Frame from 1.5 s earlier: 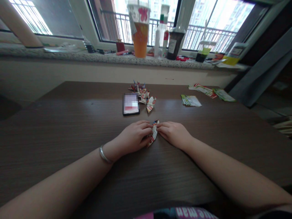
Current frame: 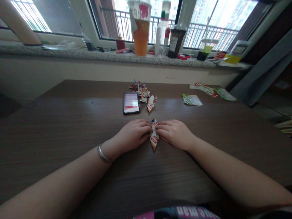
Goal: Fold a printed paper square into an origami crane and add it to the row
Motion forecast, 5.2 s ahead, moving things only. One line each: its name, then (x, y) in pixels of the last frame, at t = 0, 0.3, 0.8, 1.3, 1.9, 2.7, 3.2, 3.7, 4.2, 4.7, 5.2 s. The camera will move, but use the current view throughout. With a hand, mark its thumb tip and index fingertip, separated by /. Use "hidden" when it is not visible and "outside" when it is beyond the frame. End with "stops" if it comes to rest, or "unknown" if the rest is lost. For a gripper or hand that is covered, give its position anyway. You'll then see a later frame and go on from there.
left hand: (151, 134)/(154, 133) (151, 134)/(154, 133) (152, 136)/(153, 134) (152, 134)/(152, 132) (153, 132)/(151, 132) (151, 130)/(151, 131) (151, 131)/(149, 131) (151, 131)/(151, 124) (150, 132)/(151, 130) stops
right hand: (158, 135)/(156, 133) (159, 135)/(158, 135) (160, 132)/(159, 135) (160, 134)/(159, 134) (159, 133)/(158, 133) (158, 130)/(159, 131) (156, 129)/(159, 131) (156, 130)/(158, 128) (157, 134)/(158, 133) (157, 132)/(158, 132) (157, 128)/(161, 129)

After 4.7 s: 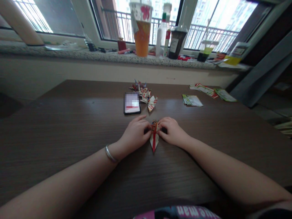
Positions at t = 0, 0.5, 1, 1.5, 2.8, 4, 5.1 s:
folded red and white printed paper: (154, 136) (154, 134) (155, 134) (156, 135) (155, 135) (150, 137) (150, 130)
left hand: (152, 131)/(152, 133) (153, 130)/(151, 131) (154, 129)/(153, 127) (154, 130)/(155, 127) (153, 129)/(153, 127) (153, 129)/(155, 121) (152, 120)/(149, 109)
right hand: (158, 132)/(159, 133) (158, 129)/(161, 129) (158, 130)/(156, 126) (157, 129)/(155, 126) (158, 129)/(158, 126) (156, 131)/(155, 126) (151, 133)/(152, 131)

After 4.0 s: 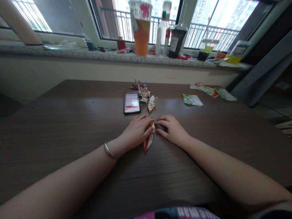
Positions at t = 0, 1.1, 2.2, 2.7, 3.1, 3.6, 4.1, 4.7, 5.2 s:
folded red and white printed paper: (150, 136) (149, 130) (154, 128) (153, 132) (154, 123) (157, 127) (156, 130) (157, 133) (155, 133)
left hand: (153, 129)/(154, 121) (152, 119)/(149, 108) (157, 123)/(153, 119) (154, 121)/(151, 118) (150, 121)/(148, 116) (151, 129)/(155, 128) (153, 132)/(157, 132) (152, 132)/(154, 131) (152, 131)/(155, 130)
right hand: (156, 130)/(155, 125) (150, 133)/(152, 130) (156, 126)/(160, 130) (156, 129)/(158, 132) (158, 127)/(158, 126) (162, 128)/(161, 129) (161, 134)/(158, 133) (163, 132)/(158, 134) (160, 134)/(156, 132)

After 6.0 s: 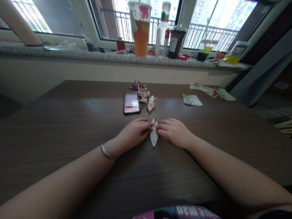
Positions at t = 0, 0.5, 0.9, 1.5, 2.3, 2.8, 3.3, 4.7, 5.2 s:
folded red and white printed paper: (154, 133) (155, 128) (154, 125) (154, 125) (155, 124) (154, 124) (154, 125) (154, 129) (154, 130)
right hand: (158, 134)/(158, 133) (160, 132)/(159, 133) (160, 131)/(159, 132) (157, 130)/(157, 131) (157, 127)/(159, 129) (157, 127)/(160, 129) (157, 127)/(158, 128) (155, 137)/(157, 130) (157, 132)/(157, 131)

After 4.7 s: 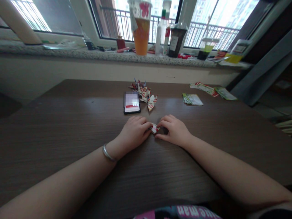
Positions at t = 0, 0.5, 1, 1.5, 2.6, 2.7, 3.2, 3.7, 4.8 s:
left hand: (151, 130)/(151, 128) (153, 131)/(148, 131) (153, 130)/(151, 129) (152, 131)/(153, 127) (154, 133)/(152, 133) (154, 133)/(151, 132) (154, 134)/(157, 130) (151, 129)/(153, 129) (154, 136)/(156, 135)
right hand: (156, 136)/(158, 129) (158, 132)/(158, 131) (158, 128)/(159, 130) (156, 133)/(157, 127) (158, 132)/(159, 134) (158, 132)/(159, 134) (158, 128)/(160, 129) (159, 130)/(157, 129) (160, 136)/(159, 134)

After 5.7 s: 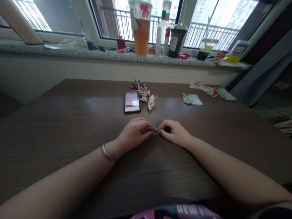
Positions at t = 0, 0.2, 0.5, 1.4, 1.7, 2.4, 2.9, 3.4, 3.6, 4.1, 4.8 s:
folded red and white printed paper: (155, 130) (155, 129) (155, 128) (154, 123) (153, 124) (151, 127) (152, 127) (152, 118) (152, 120) (154, 125) (155, 125)
left hand: (153, 132)/(153, 130) (153, 131)/(153, 130) (153, 127)/(153, 127) (156, 130)/(155, 126) (155, 129)/(155, 129) (154, 128)/(152, 131) (155, 124)/(155, 127) (154, 113)/(153, 115) (154, 115)/(154, 117) (157, 121)/(154, 122) (159, 122)/(155, 123)
right hand: (160, 131)/(160, 132) (159, 134)/(158, 133) (158, 132)/(160, 132) (158, 130)/(160, 132) (156, 130)/(159, 131) (156, 134)/(160, 136) (156, 135)/(161, 136) (156, 115)/(152, 109) (155, 118)/(152, 113) (156, 122)/(155, 115) (159, 120)/(160, 119)

